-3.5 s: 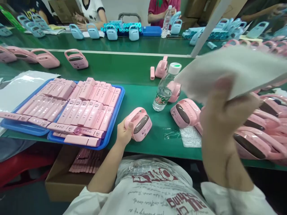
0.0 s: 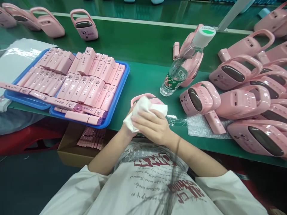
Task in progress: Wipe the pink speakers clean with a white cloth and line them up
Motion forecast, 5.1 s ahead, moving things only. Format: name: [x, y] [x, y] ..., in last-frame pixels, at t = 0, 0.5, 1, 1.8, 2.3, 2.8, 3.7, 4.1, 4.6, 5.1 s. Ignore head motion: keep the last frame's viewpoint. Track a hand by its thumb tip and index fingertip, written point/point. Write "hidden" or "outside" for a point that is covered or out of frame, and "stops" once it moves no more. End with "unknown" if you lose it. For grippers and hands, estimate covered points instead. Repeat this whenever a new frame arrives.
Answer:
white cloth: [143, 112] [159, 102] [163, 103] [152, 114] [155, 108] [157, 117] [145, 90] [153, 76] [153, 83] [147, 91]
pink speaker with handle: hidden [144, 104] [141, 104] [144, 53] [139, 39] [147, 41] stops
pink stick-shaped microphone: hidden hidden hidden hidden hidden hidden [141, 115] [149, 101] [149, 107] [144, 103]
right hand: [142, 128]/[133, 125] [147, 127]/[149, 111] [152, 127]/[159, 99] [152, 110]/[147, 108] [157, 106]/[150, 105] [161, 104]/[158, 109] [151, 108]/[138, 104] [163, 85]/[147, 86] [151, 99]/[143, 88] [155, 98]/[141, 91]

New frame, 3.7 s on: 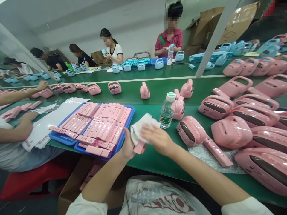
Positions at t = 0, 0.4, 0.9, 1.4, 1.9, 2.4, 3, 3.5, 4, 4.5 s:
white cloth: [143, 127] [149, 117] [151, 121] [147, 126] [151, 133] [154, 144] [149, 137] [151, 136] [186, 154] [258, 168]
pink speaker with handle: [191, 131] [191, 131] [191, 131] [191, 131] [191, 131] [191, 131] [191, 131] [191, 131] [191, 131] [186, 137]
pink stick-shaped microphone: [140, 145] [145, 135] [147, 140] [142, 137] [138, 133] [142, 130] [140, 104] [144, 94] [153, 97] [153, 97]
left hand: [124, 123]/[148, 131] [151, 131]/[151, 134] [150, 129]/[149, 134] unknown
right hand: [148, 140]/[140, 137] [155, 123]/[146, 123] [151, 132]/[144, 125] [152, 132]/[144, 126] [150, 135]/[148, 142] [156, 131]/[146, 138] [155, 130]/[146, 139] [157, 127]/[149, 138] [204, 152]/[182, 151] [272, 163]/[254, 154]

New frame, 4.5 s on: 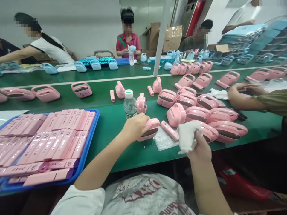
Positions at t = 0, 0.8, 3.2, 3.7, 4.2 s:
white cloth: [188, 136] [123, 146] [124, 162] hidden hidden
pink speaker with handle: [148, 129] [118, 137] [124, 140] [126, 146] [123, 142]
left hand: [150, 123]/[146, 123] [112, 131]/[119, 130] [109, 149]/[131, 143] [111, 150]/[127, 145] [129, 154]/[106, 132]
right hand: [192, 130]/[186, 128] [122, 156]/[114, 147] [125, 170]/[117, 160] unknown

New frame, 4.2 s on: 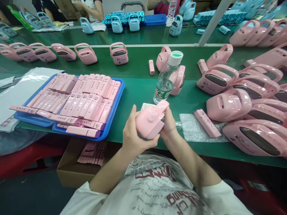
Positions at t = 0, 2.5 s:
pink speaker with handle: [152, 121] [140, 81]
pink speaker with handle: [119, 54] [127, 53]
left hand: [156, 134]/[136, 104] [127, 52]/[123, 50]

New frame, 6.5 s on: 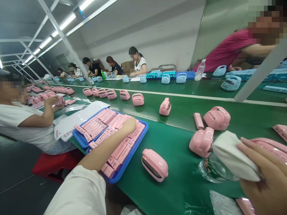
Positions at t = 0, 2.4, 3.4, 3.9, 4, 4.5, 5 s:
white cloth: hidden [169, 138] [187, 174] [205, 172] [204, 174] [197, 174] [178, 160]
pink stick-shaped microphone: hidden [167, 164] [171, 129] [160, 130] [160, 130] [168, 130] [202, 146]
left hand: [140, 118]/[139, 118] [165, 139]/[171, 152] [165, 134]/[165, 129] [156, 134]/[158, 130] [152, 133]/[154, 130] [161, 133]/[162, 122] [167, 129]/[182, 144]

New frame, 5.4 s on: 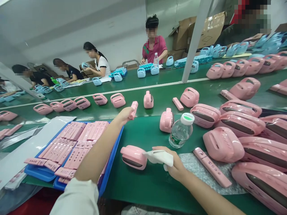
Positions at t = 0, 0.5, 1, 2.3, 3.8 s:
white cloth: [160, 158] [161, 151] hidden [157, 133] [159, 141]
pink speaker with handle: [118, 100] [118, 100] [121, 102] [131, 130] [139, 148]
pink stick-shaped microphone: [133, 110] [143, 100] [144, 104] stops
left hand: [135, 108]/[137, 110] [146, 102]/[144, 102] [123, 98]/[120, 96] [124, 124]/[121, 127] [143, 170]/[133, 139]
right hand: [163, 159]/[151, 151] [162, 152]/[154, 146] unknown

